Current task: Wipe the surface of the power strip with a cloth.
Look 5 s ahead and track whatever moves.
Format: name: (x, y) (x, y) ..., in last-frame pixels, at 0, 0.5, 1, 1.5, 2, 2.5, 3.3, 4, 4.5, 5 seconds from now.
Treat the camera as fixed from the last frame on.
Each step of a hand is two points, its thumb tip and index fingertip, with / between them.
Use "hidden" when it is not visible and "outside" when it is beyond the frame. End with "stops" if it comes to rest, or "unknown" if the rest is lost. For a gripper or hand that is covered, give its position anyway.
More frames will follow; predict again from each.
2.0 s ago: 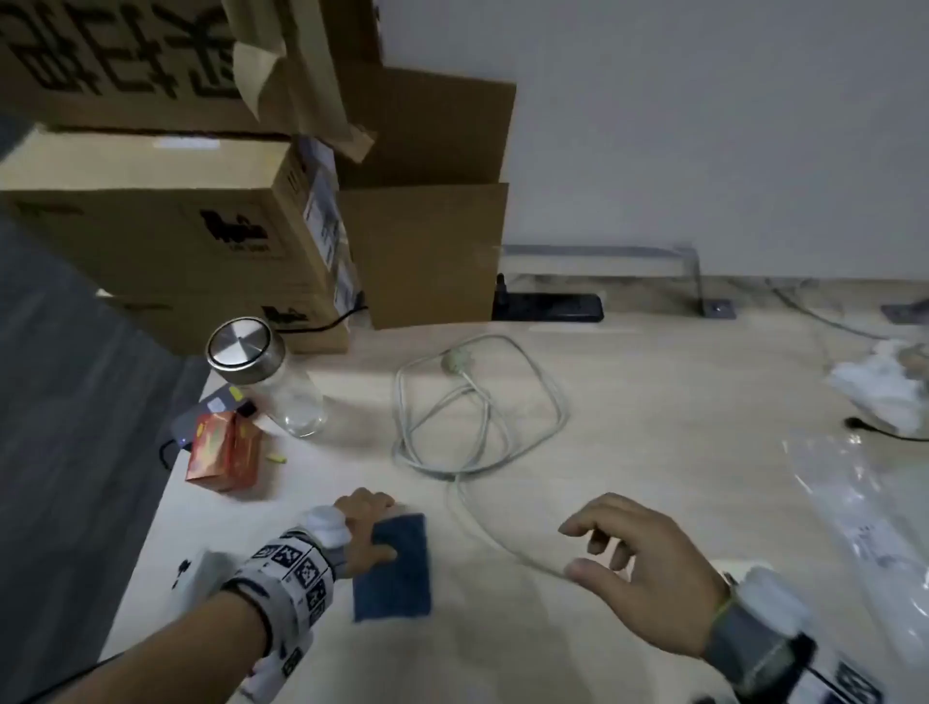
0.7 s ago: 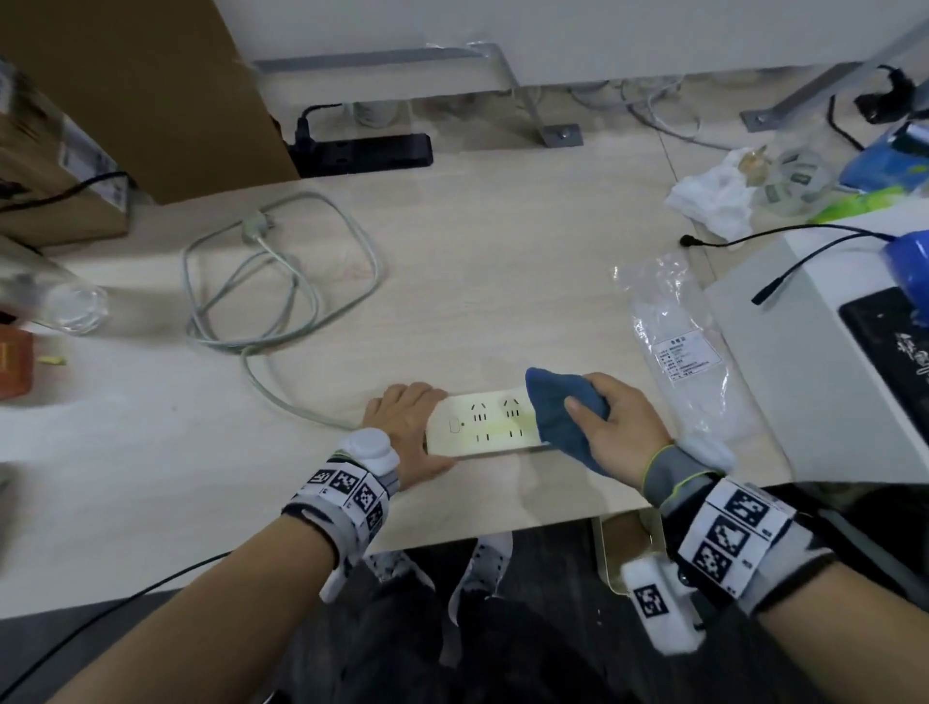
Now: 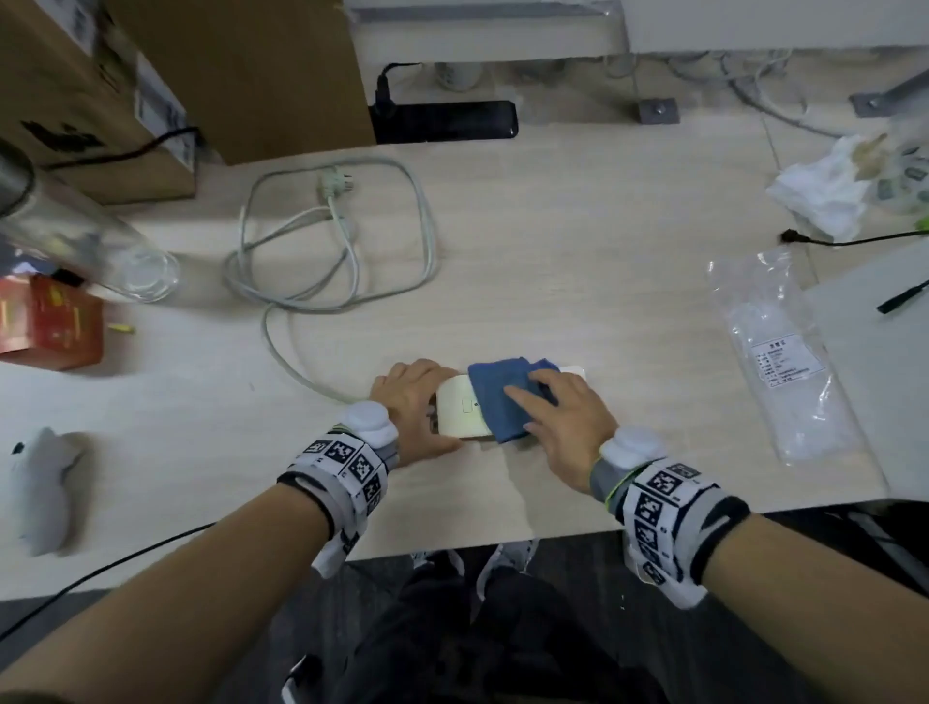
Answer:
blue cloth: (511, 393) (448, 409) (463, 407) (546, 395) (545, 396) (479, 402) (534, 389) (538, 399) (531, 391) (484, 402)
right hand: (532, 433)/(514, 394) (460, 434)/(456, 428) (476, 431)/(468, 427) (544, 416)/(539, 379) (540, 431)/(533, 381) (482, 450)/(466, 405) (530, 416)/(523, 372) (531, 428)/(521, 385) (523, 417)/(513, 373) (478, 439)/(466, 395)

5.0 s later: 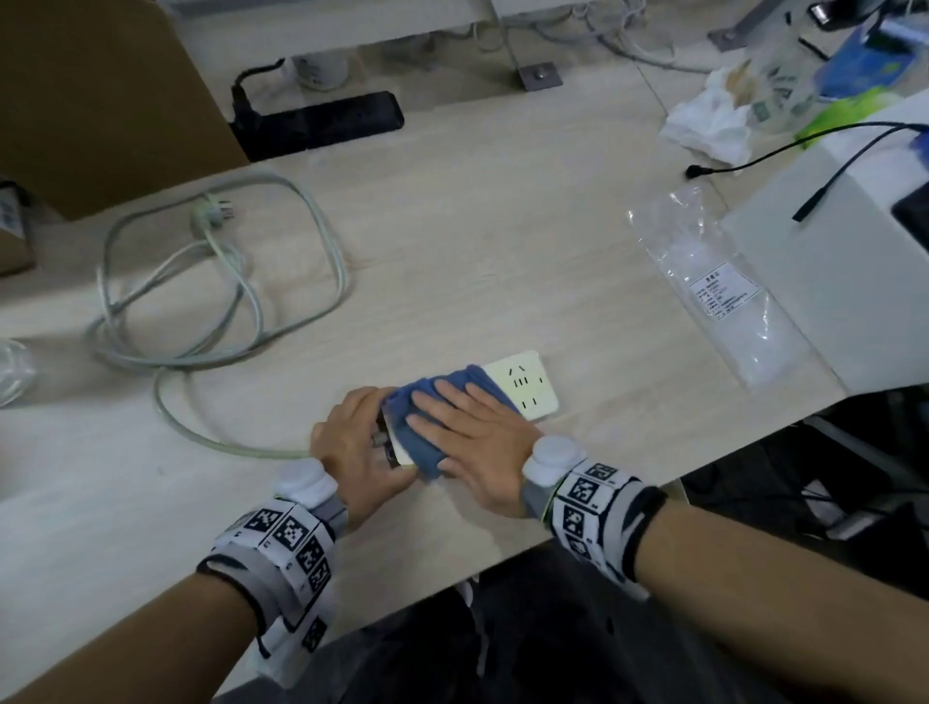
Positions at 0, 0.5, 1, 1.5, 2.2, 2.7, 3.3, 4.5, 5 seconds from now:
blue cloth: (440, 414) (431, 412) (432, 417) (450, 422) (475, 409) (464, 411) (443, 424) (421, 433) (505, 379)
left hand: (426, 460)/(406, 396) (425, 463)/(402, 403) (426, 460)/(404, 396) (425, 461)/(408, 402) (431, 464)/(406, 402) (431, 461)/(406, 398) (433, 463)/(405, 398) (431, 464)/(407, 399) (426, 457)/(406, 415)
right hand: (443, 455)/(419, 411) (421, 461)/(402, 414) (429, 470)/(402, 424) (447, 483)/(419, 435) (475, 455)/(439, 419) (499, 424)/(474, 412) (463, 435)/(453, 431) (443, 454)/(439, 449) (511, 385)/(506, 380)

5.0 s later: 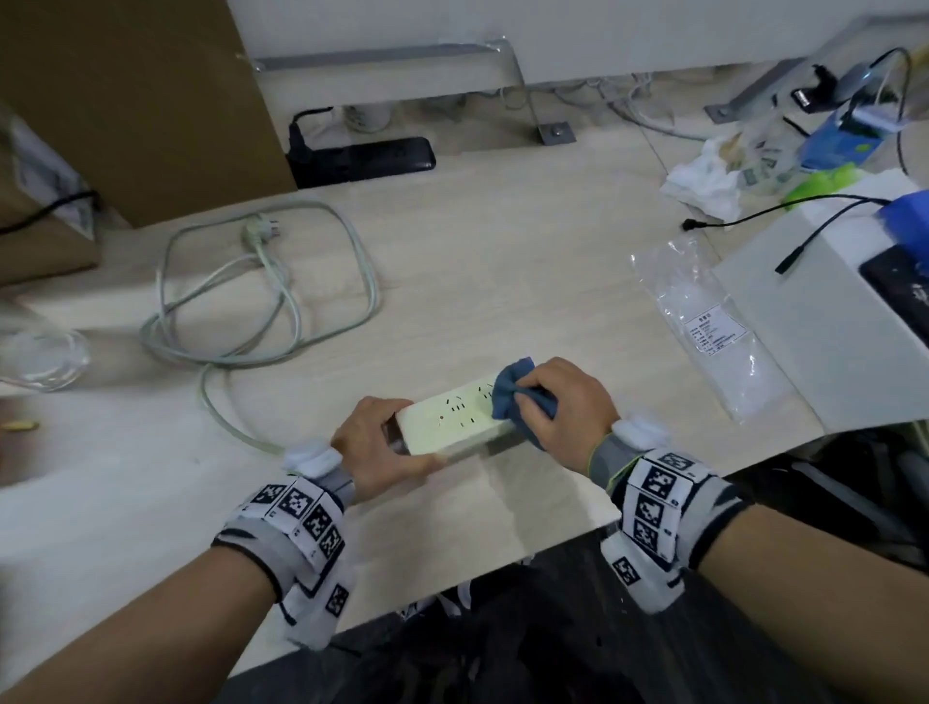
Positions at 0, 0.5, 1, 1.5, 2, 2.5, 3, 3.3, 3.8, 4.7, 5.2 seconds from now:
blue cloth: (520, 393) (429, 395) (462, 356) (382, 389) (509, 338) (541, 345) (486, 361) (421, 392) (539, 366) (547, 365) (540, 391)
white power strip with cable: (473, 414) (468, 396) (452, 389) (459, 378) (459, 386) (464, 402) (475, 401) (480, 403) (478, 403) (475, 415) (472, 413)
left hand: (444, 459)/(426, 421) (423, 441)/(418, 412) (417, 420)/(414, 401) (399, 422)/(392, 429) (412, 413)/(412, 405) (411, 421)/(399, 411) (414, 425)/(410, 400) (412, 431)/(403, 419) (412, 437)/(408, 413) (405, 424)/(400, 413) (427, 474)/(406, 388)
right hand: (524, 399)/(521, 394) (441, 412)/(433, 401) (484, 373)/(479, 381) (417, 422)/(408, 409) (521, 341)/(516, 332) (556, 336)/(555, 334) (495, 358)/(491, 359) (430, 402)/(433, 402) (554, 372)/(559, 387) (552, 364)/(550, 362) (542, 386)/(542, 386)

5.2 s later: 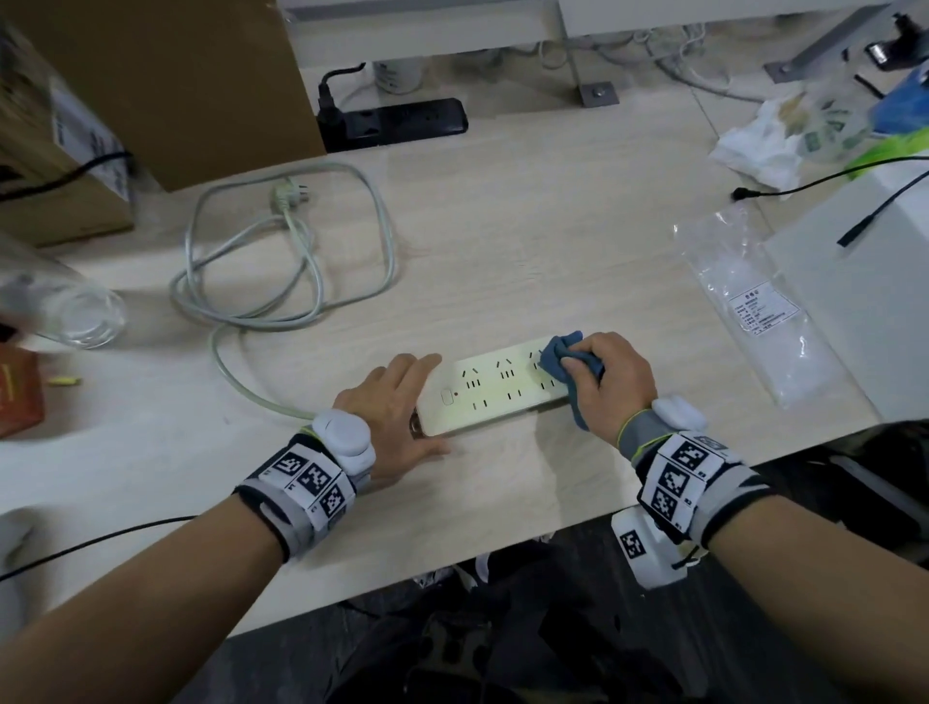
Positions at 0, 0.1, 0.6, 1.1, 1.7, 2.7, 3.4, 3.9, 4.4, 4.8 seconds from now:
blue cloth: (569, 366) (575, 362) (549, 345) (545, 326) (500, 364) (510, 379) (430, 409) (451, 404) (546, 369) (484, 383)
white power strip with cable: (498, 386) (496, 384) (471, 359) (487, 366) (499, 380) stops
left hand: (450, 445)/(431, 358) (449, 438)/(428, 364) (395, 338)/(378, 351) (446, 425)/(427, 355) (456, 424)/(442, 358) (459, 427)/(445, 359) (447, 425)/(444, 369) (460, 428)/(447, 360) stops
right hand: (571, 361)/(571, 361) (579, 357)/(579, 357) (556, 340)/(554, 342) (554, 327)/(549, 315) (513, 391)/(506, 386) (520, 357)/(518, 319) (449, 416)/(432, 400) (459, 407)/(462, 411) (560, 379)/(544, 374) (503, 395)/(477, 385)

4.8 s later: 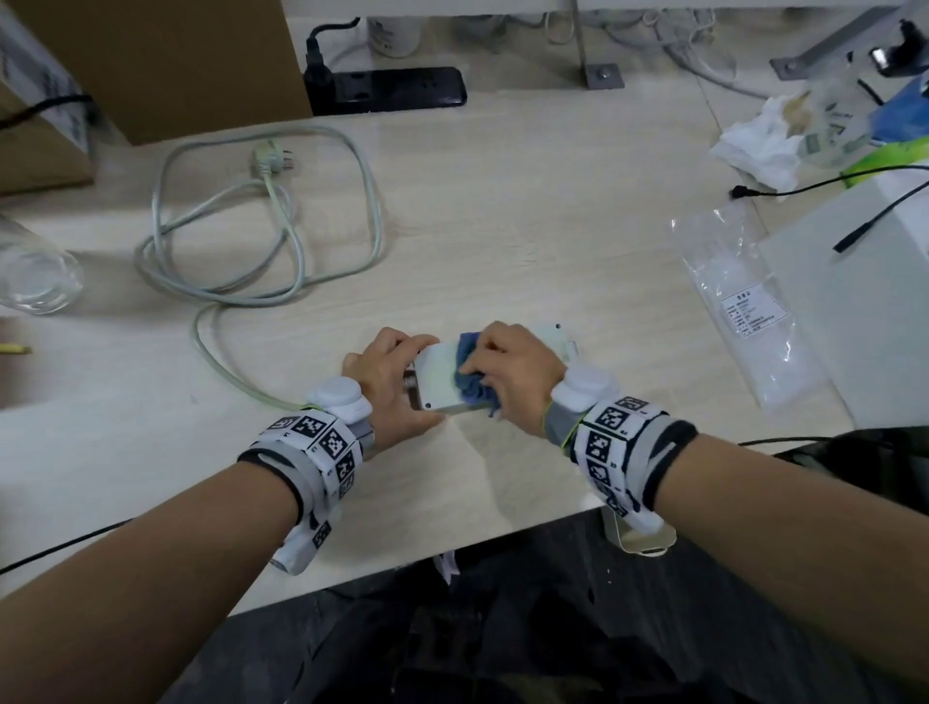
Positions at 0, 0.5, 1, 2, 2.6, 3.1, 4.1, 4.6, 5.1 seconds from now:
blue cloth: (473, 372) (558, 349) (482, 366) (441, 375) (453, 360) (535, 347) (460, 367) (550, 348) (514, 354)
left hand: (448, 416)/(438, 345) (455, 416)/(433, 338) (457, 404)/(434, 334) (450, 408)/(407, 325) (456, 404)/(395, 322) (456, 403)/(403, 319) (452, 408)/(408, 330) (453, 402)/(410, 333) (458, 405)/(421, 341)
right hand: (492, 385)/(466, 373) (572, 349)/(549, 347) (506, 399)/(485, 387) (468, 401)/(418, 387) (457, 396)/(401, 360) (547, 380)/(504, 350) (448, 434)/(404, 379) (553, 397)/(514, 344) (520, 402)/(478, 357)

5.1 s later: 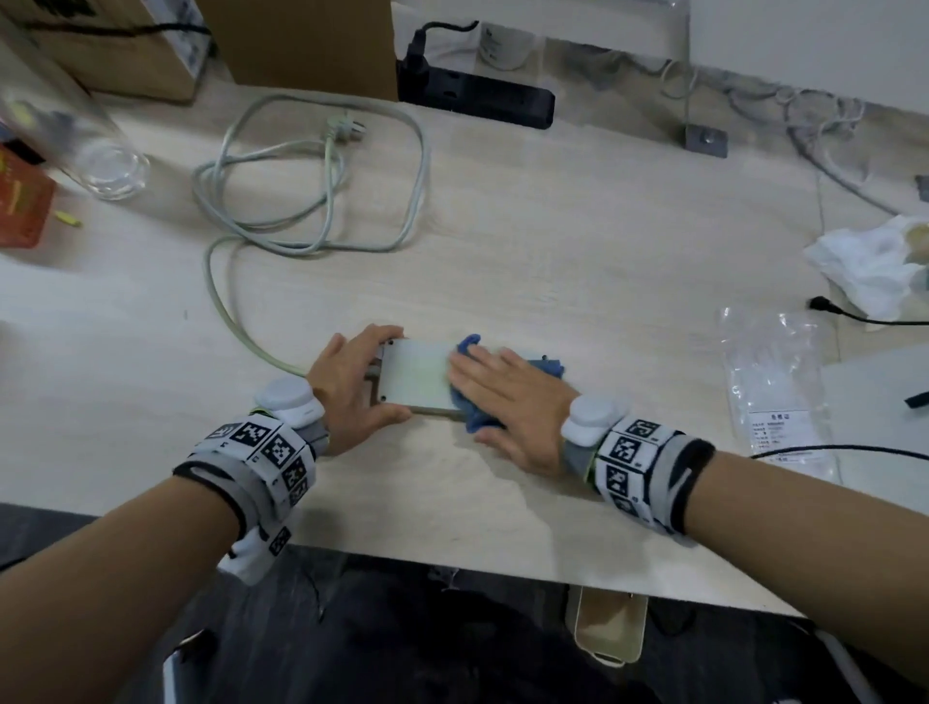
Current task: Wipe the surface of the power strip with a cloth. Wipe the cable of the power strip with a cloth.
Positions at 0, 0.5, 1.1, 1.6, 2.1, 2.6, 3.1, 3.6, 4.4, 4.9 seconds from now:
blue cloth: (488, 382) (428, 371) (510, 380) (483, 375) (501, 336) (463, 312) (577, 39) outside outside (479, 30)
white power strip with cable: (463, 380) (465, 381) (465, 379) (457, 382) (444, 292) (398, 239) (375, 79) (379, 41) (307, 199) (336, 186)
left hand: (412, 411)/(402, 335) (408, 404)/(385, 317) (413, 407)/(394, 314) (407, 416)/(393, 301) (419, 267)/(416, 160) (421, 163)/(406, 188) (415, 178)/outside (420, 166)/outside (308, 271)/(315, 131) (338, 262)/(334, 109)
right hand: (472, 432)/(454, 372) (396, 423)/(381, 371) (508, 423)/(482, 375) (477, 418)/(448, 360) (453, 359)/(487, 260) (401, 278)/(399, 209) outside outside outside outside/(500, 7)

